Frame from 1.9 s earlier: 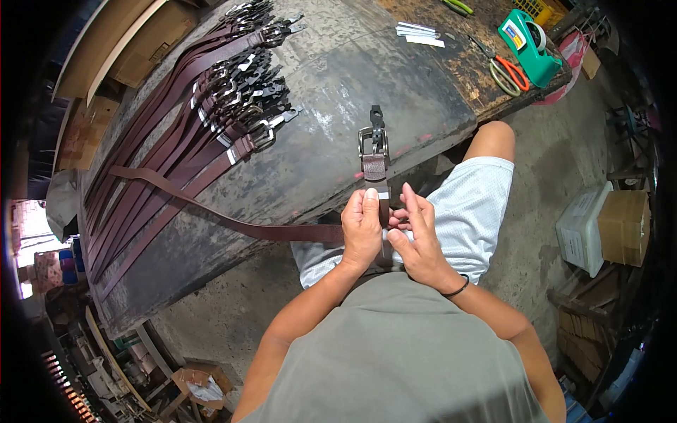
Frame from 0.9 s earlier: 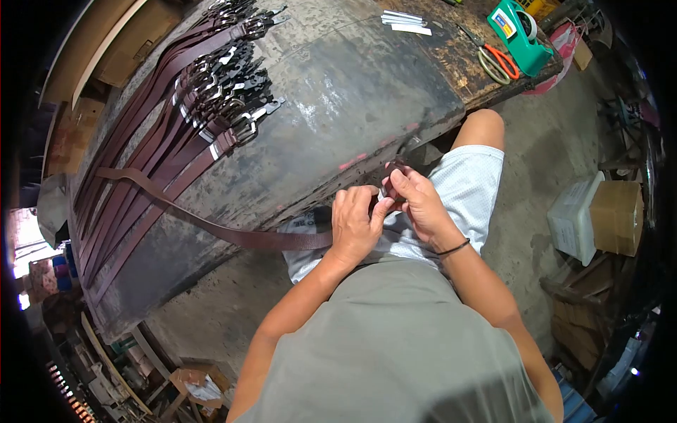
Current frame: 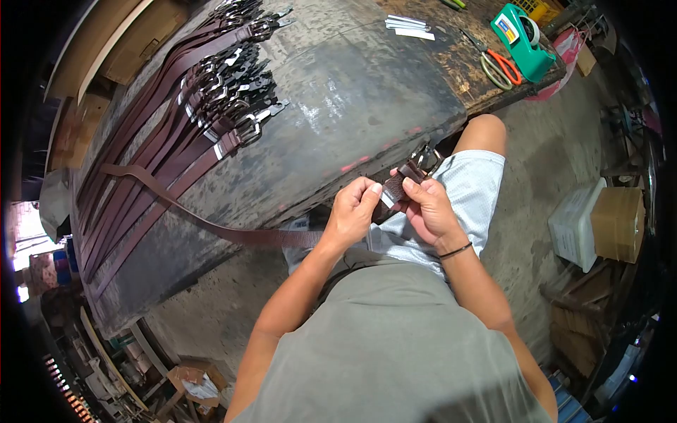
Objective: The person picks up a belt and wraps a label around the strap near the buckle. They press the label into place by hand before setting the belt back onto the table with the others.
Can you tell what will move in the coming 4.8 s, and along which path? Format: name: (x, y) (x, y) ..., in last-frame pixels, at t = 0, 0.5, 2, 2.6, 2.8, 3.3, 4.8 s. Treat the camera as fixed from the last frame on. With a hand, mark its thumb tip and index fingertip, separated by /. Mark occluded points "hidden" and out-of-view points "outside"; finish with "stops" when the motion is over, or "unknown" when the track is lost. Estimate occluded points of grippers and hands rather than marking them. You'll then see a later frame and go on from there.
left hand: (378, 185)/(380, 197) (373, 185)/(379, 196) (365, 194)/(370, 185) (369, 200)/(368, 186) stops
right hand: (407, 179)/(396, 171) (409, 177)/(396, 169) (387, 180)/(384, 163) (375, 191)/(377, 180) (375, 189)/(378, 177) (379, 186)/(381, 182) (383, 179)/(378, 174)

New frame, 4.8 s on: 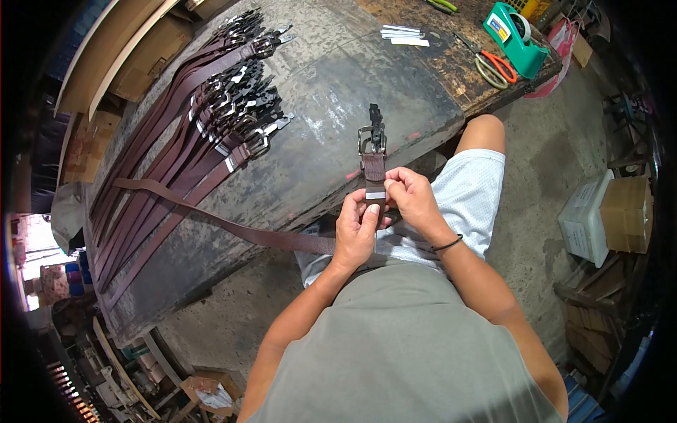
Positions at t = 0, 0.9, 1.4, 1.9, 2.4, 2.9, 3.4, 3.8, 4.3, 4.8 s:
left hand: (373, 204)/(372, 191) (373, 203)/(371, 189) (373, 203)/(371, 189) (370, 200)/(368, 188) (370, 202)/(371, 191) (373, 204)/(372, 192) (359, 191)/(371, 193) (372, 185)/(378, 192) (357, 180)/(372, 182) (406, 203)/(380, 176)
right hand: (386, 184)/(382, 180) (387, 197)/(382, 185) (385, 197)/(379, 186) (384, 194)/(378, 183) (374, 189)/(386, 179) (377, 192)/(389, 184) (440, 257)/(432, 240) outside (498, 356)/(478, 318) (422, 141)/(422, 123)

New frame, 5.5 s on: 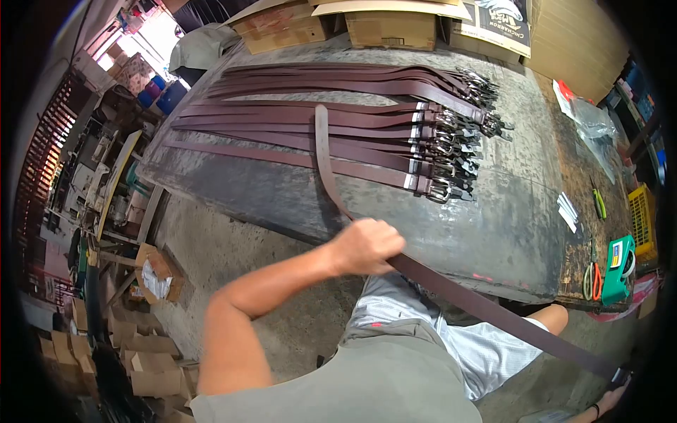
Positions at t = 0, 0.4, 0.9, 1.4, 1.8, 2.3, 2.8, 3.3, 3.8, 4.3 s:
brown leather belt with buckle and white label: (428, 278) (380, 242) (400, 222) (342, 200) (336, 199) (409, 227) (448, 270) (445, 279) (439, 287) (456, 288)
left hand: (392, 260)/(390, 248) (231, 151)/(227, 147) (386, 207)/(390, 185) (338, 164)/(320, 151) (318, 172)/(304, 156) (479, 272)/(482, 247) (516, 325)/(516, 306) (525, 328)/(510, 326) (515, 337)/(499, 330) (530, 353)/(513, 344)

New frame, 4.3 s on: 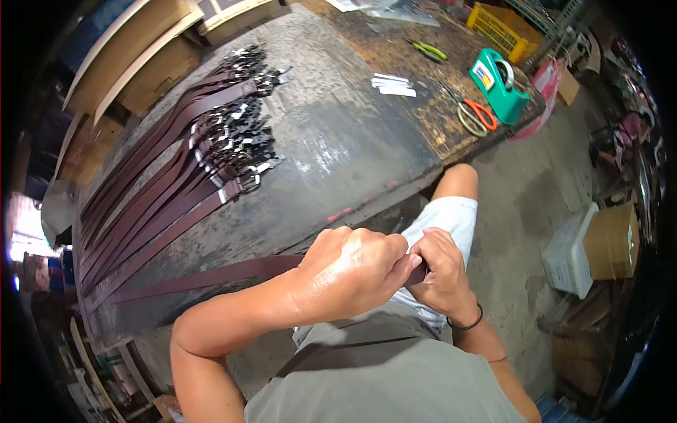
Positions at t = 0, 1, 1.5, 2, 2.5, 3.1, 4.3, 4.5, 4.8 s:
brown leather belt with buckle and white label: (270, 266) (261, 243) (132, 303) (260, 246) (229, 270) (203, 293) (302, 242) (313, 234) (322, 237)
left hand: (412, 260)/(382, 266) (355, 249)/(345, 245) (364, 244)/(347, 242) (372, 270)/(347, 241) (346, 325)/(329, 294) (307, 334)/(293, 334) (289, 269)/(282, 229) (294, 260)/(288, 218) (308, 264)/(302, 221)
right hand: (398, 269)/(412, 254) (350, 245)/(358, 228) (349, 252)/(360, 223) (347, 256)/(362, 230) (373, 303)/(364, 295) (362, 325)/(353, 313) (383, 265)/(368, 238) (390, 259)/(373, 232) (381, 268)/(365, 234)

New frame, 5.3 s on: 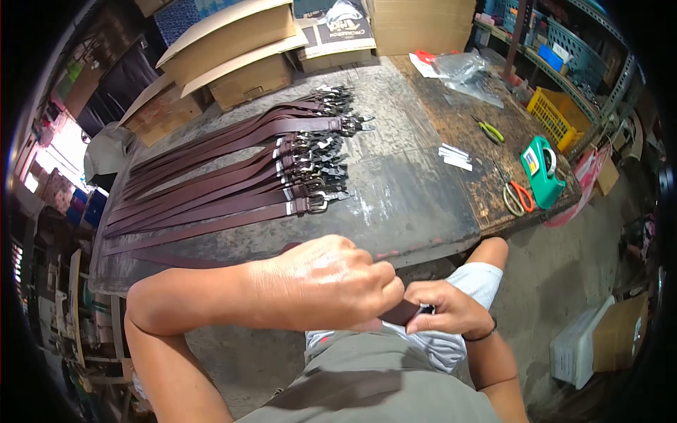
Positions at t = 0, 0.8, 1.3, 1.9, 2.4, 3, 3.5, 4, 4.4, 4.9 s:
brown leather belt with buckle and white label: (400, 312) (257, 267) (394, 266) (415, 278) (410, 281) (399, 250) (334, 274) (331, 271) (343, 270) (345, 270)
left hand: (369, 323)/(373, 290) (353, 336)/(344, 312) (379, 289)/(378, 252) (414, 302)/(418, 265) (413, 305)/(412, 268) (393, 270)/(393, 235) (466, 275)/(461, 266) (476, 273)/(475, 264) (476, 279)/(474, 266) (471, 282)/(473, 270)
right hand: (406, 333)/(406, 318) (396, 352)/(403, 334) (413, 312)/(421, 267) (407, 281)/(427, 273) (409, 286)/(428, 275) (454, 272)/(462, 248) (507, 261)/(508, 252) (501, 263)/(504, 240) (489, 275)/(486, 258) (491, 275)/(481, 263)

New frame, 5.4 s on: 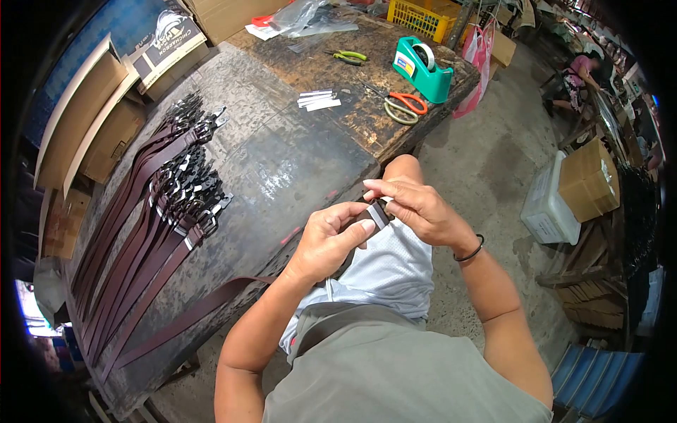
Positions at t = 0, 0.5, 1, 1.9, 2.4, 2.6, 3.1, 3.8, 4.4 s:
brown leather belt with buckle and white label: (238, 286) (231, 289) (236, 282) (201, 306) (217, 296) (218, 297) (224, 293) (227, 293) (189, 319)
left hand: (371, 222)/(376, 215) (366, 217)/(371, 210) (369, 212)/(366, 199) (347, 214)/(326, 229) (354, 228)/(334, 237) (357, 232)/(333, 244) (359, 236)/(333, 249) (355, 237)/(334, 246) (332, 227)/(314, 232)
right hand: (388, 208)/(368, 183) (384, 212)/(369, 180) (404, 210)/(405, 195) (380, 246)/(360, 197) (349, 236)/(353, 223) (344, 236)/(354, 228) (342, 238)/(354, 230) (346, 229)/(356, 230) (349, 236)/(348, 205)

